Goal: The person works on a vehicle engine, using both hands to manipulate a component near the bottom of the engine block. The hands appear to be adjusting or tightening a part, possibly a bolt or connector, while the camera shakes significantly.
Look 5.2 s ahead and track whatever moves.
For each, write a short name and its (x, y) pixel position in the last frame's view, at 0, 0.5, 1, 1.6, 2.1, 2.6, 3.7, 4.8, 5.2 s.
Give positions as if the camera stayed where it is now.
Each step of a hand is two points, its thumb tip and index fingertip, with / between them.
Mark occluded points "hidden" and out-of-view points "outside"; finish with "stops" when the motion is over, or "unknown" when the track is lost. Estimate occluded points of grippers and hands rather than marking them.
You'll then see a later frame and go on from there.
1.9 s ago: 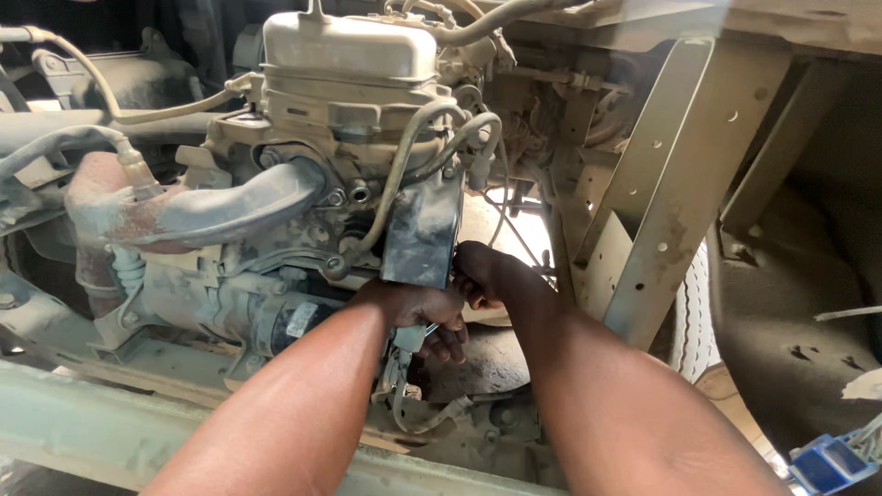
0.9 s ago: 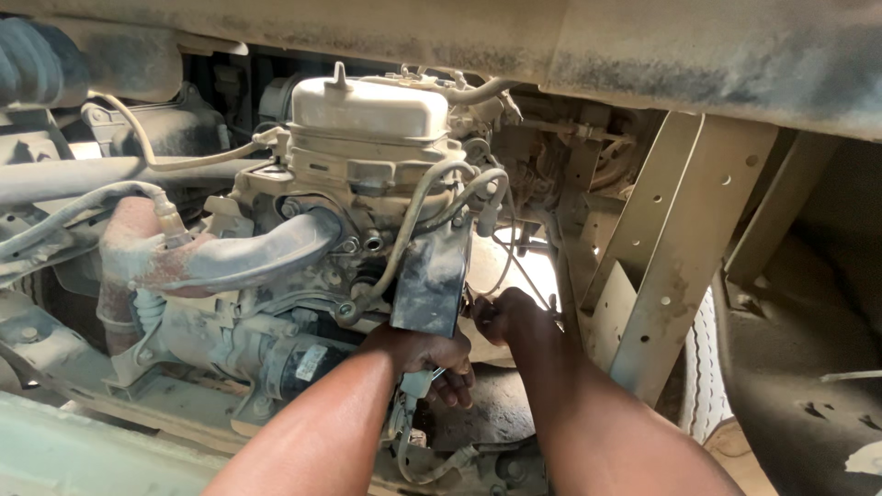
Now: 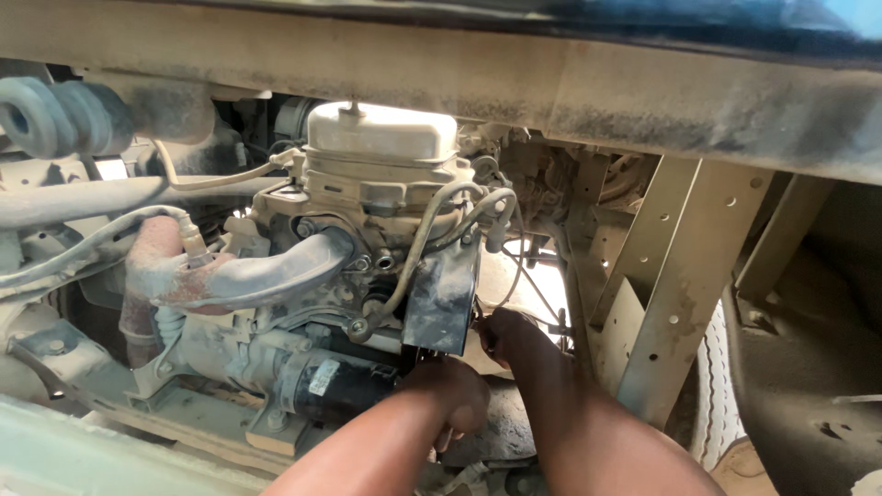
left hand: (470, 419)/(460, 435) (468, 411)/(469, 400) (465, 401)/(456, 420) (470, 400)/(461, 421) (471, 397)/(462, 417) (470, 399)/(466, 413) (471, 387)/(469, 382) (474, 383)/(475, 381) (471, 386)/(471, 395)
right hand: (481, 318)/(481, 322) (483, 316)/(482, 322) (479, 315)/(480, 322) (484, 333)/(478, 343) (477, 317)/(480, 326) (480, 313)/(483, 328) (480, 305)/(487, 306) (481, 295)/(478, 309) (483, 292)/(482, 303)

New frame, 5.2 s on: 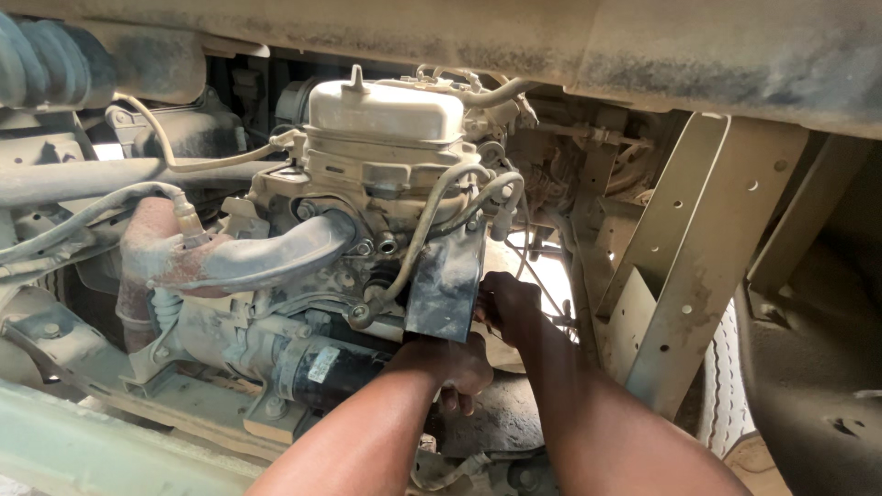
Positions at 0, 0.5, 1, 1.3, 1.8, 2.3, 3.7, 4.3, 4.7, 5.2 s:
left hand: (473, 378)/(472, 387) (473, 381)/(470, 401) (469, 380)/(470, 393) (471, 379)/(472, 392) (469, 377)/(472, 391) (481, 349)/(475, 356) (478, 338)/(482, 352) (480, 349)/(482, 362) (481, 354)/(480, 363) (479, 352)/(482, 355)
right hand: (485, 282)/(484, 294) (483, 285)/(481, 298) (474, 281)/(476, 301) (474, 291)/(475, 306) (477, 277)/(480, 306) (471, 282)/(475, 300) (492, 306)/(500, 320) (475, 308)/(490, 312) (464, 313)/(482, 323) (465, 302)/(467, 313)

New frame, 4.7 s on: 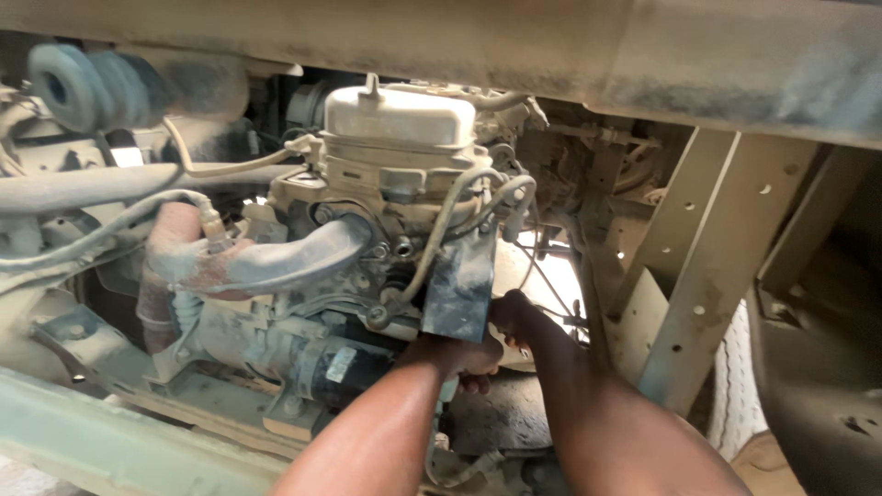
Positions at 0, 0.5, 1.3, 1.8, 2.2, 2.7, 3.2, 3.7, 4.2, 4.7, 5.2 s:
left hand: (494, 356)/(493, 365) (492, 354)/(494, 357) (498, 343)/(495, 366) (498, 346)/(501, 356) (502, 340)/(506, 352) (506, 358)/(504, 358) (501, 363)/(505, 354) (500, 367)/(503, 358) (483, 371)/(498, 370) (485, 367)/(499, 365) (500, 344)/(505, 356)
right hand: (475, 316)/(494, 326) (476, 305)/(477, 316) (485, 295)/(488, 310) (480, 289)/(487, 312) (484, 291)/(481, 316) (480, 288)/(490, 316) (485, 294)/(489, 314) (479, 287)/(489, 315) (486, 288)/(477, 309) (481, 284)/(491, 311) (479, 296)/(484, 316)

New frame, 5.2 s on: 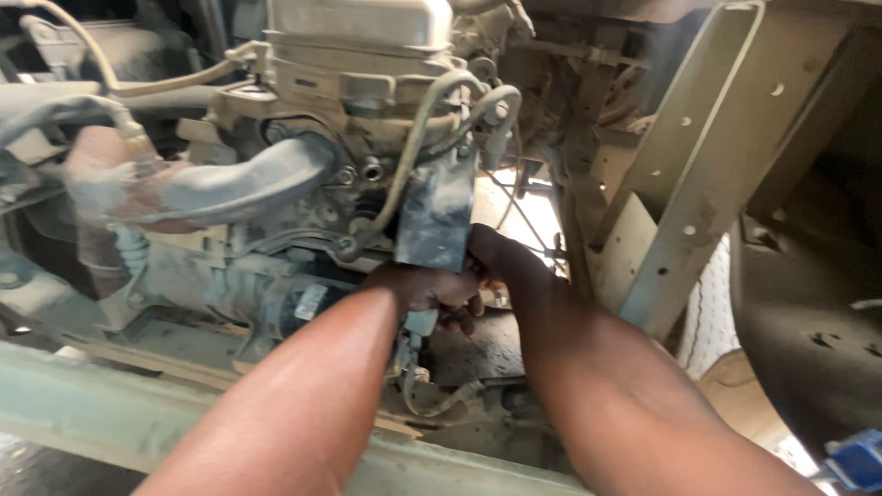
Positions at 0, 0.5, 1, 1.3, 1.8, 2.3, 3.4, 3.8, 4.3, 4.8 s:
left hand: (475, 283)/(481, 295) (470, 296)/(475, 310) (475, 289)/(476, 303) (469, 292)/(476, 304) (471, 286)/(478, 291) (461, 306)/(476, 305) stops
right hand: (453, 235)/(459, 256) (456, 242)/(464, 252) (466, 240)/(464, 252) (463, 239)/(466, 252) (463, 241)/(462, 254) (457, 257)/(465, 263) (461, 271)/(474, 277) (454, 254)/(470, 265) (473, 259)/(475, 259) (460, 267)/(469, 273)

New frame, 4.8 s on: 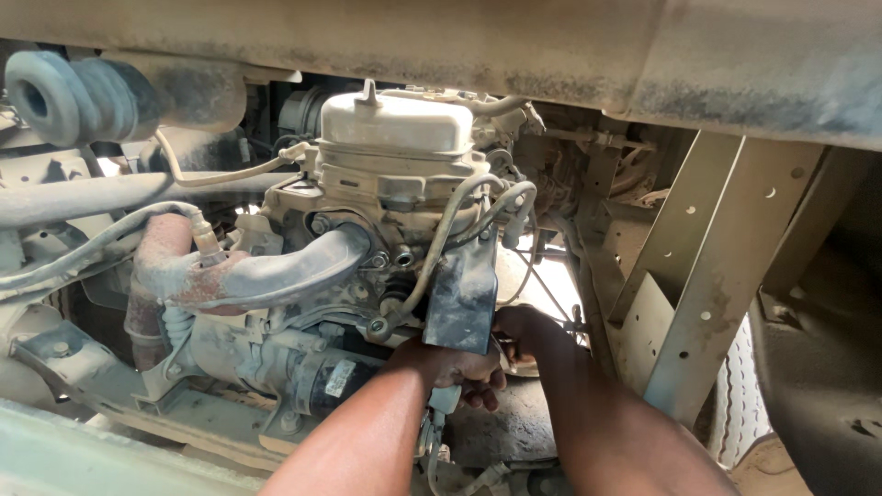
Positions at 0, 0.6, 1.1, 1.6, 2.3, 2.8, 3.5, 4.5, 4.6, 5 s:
thin metal hex key: (513, 344) (504, 326) (506, 329) hidden hidden (498, 331) (506, 329) stops
left hand: (485, 371)/(500, 375) (487, 370)/(498, 377) (481, 376)/(498, 380) (487, 372)/(500, 380) (484, 375)/(499, 381) (483, 375)/(497, 379) (493, 376)/(501, 381) (503, 375)/(500, 380) stops
right hand: (485, 328)/(493, 335) (500, 322)/(491, 321) (490, 314)/(498, 308) (489, 326)/(502, 330) (474, 322)/(494, 329) (477, 313)/(487, 322) (495, 320)/(497, 321) (494, 319)/(499, 313) stops

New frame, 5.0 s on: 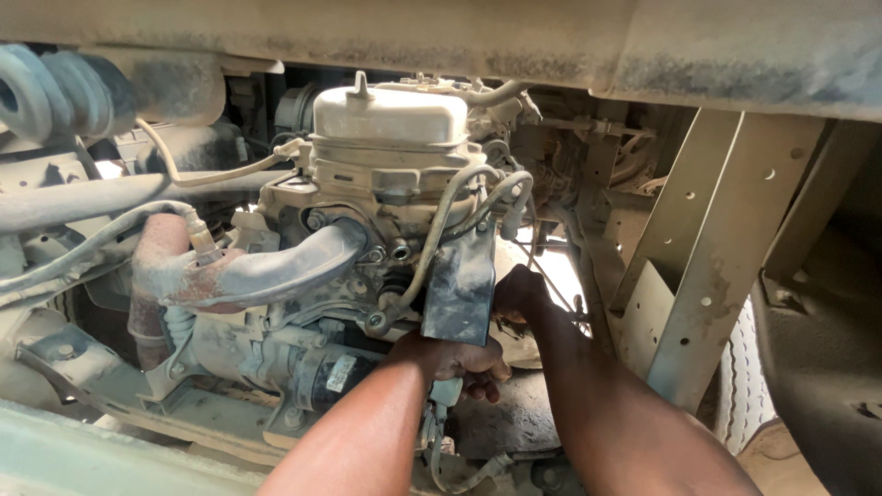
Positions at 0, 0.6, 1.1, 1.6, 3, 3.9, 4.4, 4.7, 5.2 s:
thin metal hex key: (507, 325) (512, 329) (511, 342) (528, 335) (509, 342) (518, 351) (511, 341) stops
left hand: (505, 371)/(502, 376) (505, 370)/(505, 380) (500, 369)/(503, 374) (504, 369)/(506, 380) (493, 365)/(500, 374) (487, 372)/(495, 376) (496, 367)/(497, 376) (492, 369)/(493, 377) (499, 366)/(498, 372)
right hand: (494, 314)/(501, 306) (506, 313)/(502, 312) (487, 318)/(491, 329) (501, 283)/(503, 302) (483, 293)/(490, 313) (481, 297)/(490, 319) (481, 303)/(493, 318) (479, 293)/(491, 316) (485, 300)/(496, 318)

